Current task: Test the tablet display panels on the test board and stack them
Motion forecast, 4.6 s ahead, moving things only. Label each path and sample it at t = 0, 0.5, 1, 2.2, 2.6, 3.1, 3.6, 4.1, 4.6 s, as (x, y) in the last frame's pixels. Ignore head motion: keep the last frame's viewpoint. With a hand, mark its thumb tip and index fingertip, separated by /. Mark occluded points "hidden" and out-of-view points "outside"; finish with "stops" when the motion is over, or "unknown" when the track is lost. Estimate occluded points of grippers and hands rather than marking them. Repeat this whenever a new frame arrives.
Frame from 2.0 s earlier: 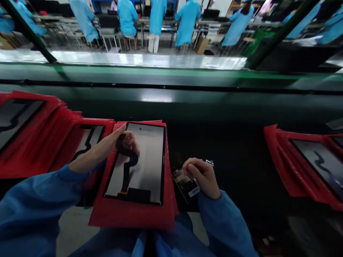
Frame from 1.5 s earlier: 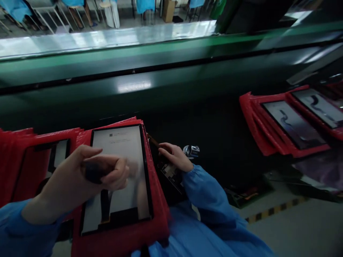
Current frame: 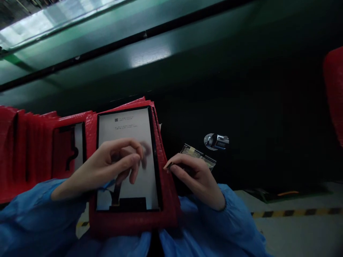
test board with orange ribbon cable: (196, 163) (193, 167) (191, 167) (201, 162) (204, 162) (204, 163) (199, 163) (200, 168) (201, 170)
left hand: (140, 155)/(144, 162) (79, 145)/(72, 170) (69, 143)/(79, 165) (169, 172)/(163, 183) (171, 175)/(163, 187) (167, 175)/(160, 189) (71, 132)/(113, 132) (132, 175)/(129, 194) (147, 188)/(146, 198)
right hand: (170, 164)/(165, 169) (171, 165)/(166, 170) (169, 164)/(164, 167) (175, 174)/(175, 181) (178, 176)/(178, 184) (176, 176)/(174, 183) (178, 167)/(174, 173) (174, 174)/(172, 179) (175, 182)/(174, 191)

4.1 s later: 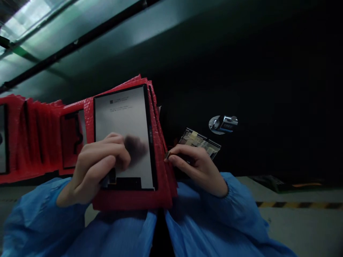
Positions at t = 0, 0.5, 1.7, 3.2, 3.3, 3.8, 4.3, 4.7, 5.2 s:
stack of display panels in red bubble sleeves: (123, 140) (123, 140) (123, 140) (153, 153) (149, 154) (141, 154) (150, 150) (148, 151) (158, 155)
test board with orange ribbon cable: (197, 149) (199, 151) (199, 162) hidden hidden hidden hidden hidden hidden
left hand: (119, 152)/(117, 171) (137, 166)/(135, 175) unknown
right hand: (168, 156)/(167, 161) (169, 163)/(168, 172) (178, 164)/(167, 139) (162, 132)/(165, 130) (160, 134)/(161, 130) (152, 140)/(154, 135) (162, 134)/(160, 133) (159, 136)/(161, 131) (171, 137)/(165, 138)

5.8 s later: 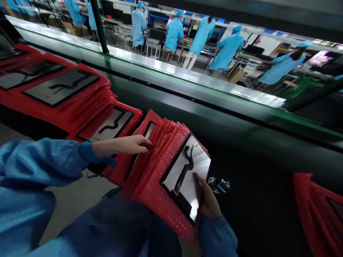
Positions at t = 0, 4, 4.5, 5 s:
stack of display panels in red bubble sleeves: (182, 177) outside outside outside
test board with orange ribbon cable: hidden (177, 195) (177, 195) (187, 197)
right hand: (191, 173)/(186, 173) outside outside (206, 183)/(205, 172)

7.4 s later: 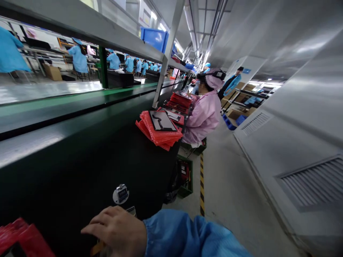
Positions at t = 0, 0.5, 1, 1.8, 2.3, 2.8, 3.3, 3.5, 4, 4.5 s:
test board with orange ribbon cable: (118, 239) (117, 247) (136, 228) (133, 227) (135, 215) stops
right hand: outside/(80, 234) (98, 256)/(91, 244) (119, 235)/(108, 228) outside/(88, 247) outside outside outside outside outside outside

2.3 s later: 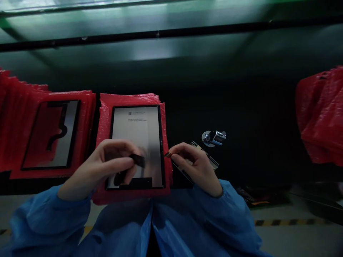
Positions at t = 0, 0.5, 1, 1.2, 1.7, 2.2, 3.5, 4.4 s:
left hand: (139, 157)/(140, 161) (153, 155)/(155, 159) (150, 159)/(154, 160) (148, 166)/(156, 164) (157, 164)/(157, 166) (153, 159)/(154, 160) (153, 161)/(155, 163) (156, 160)/(157, 163)
right hand: (170, 154)/(168, 155) (167, 156)/(166, 158) (167, 156)/(166, 158) (166, 157)/(165, 160) (164, 158)/(162, 161) stops

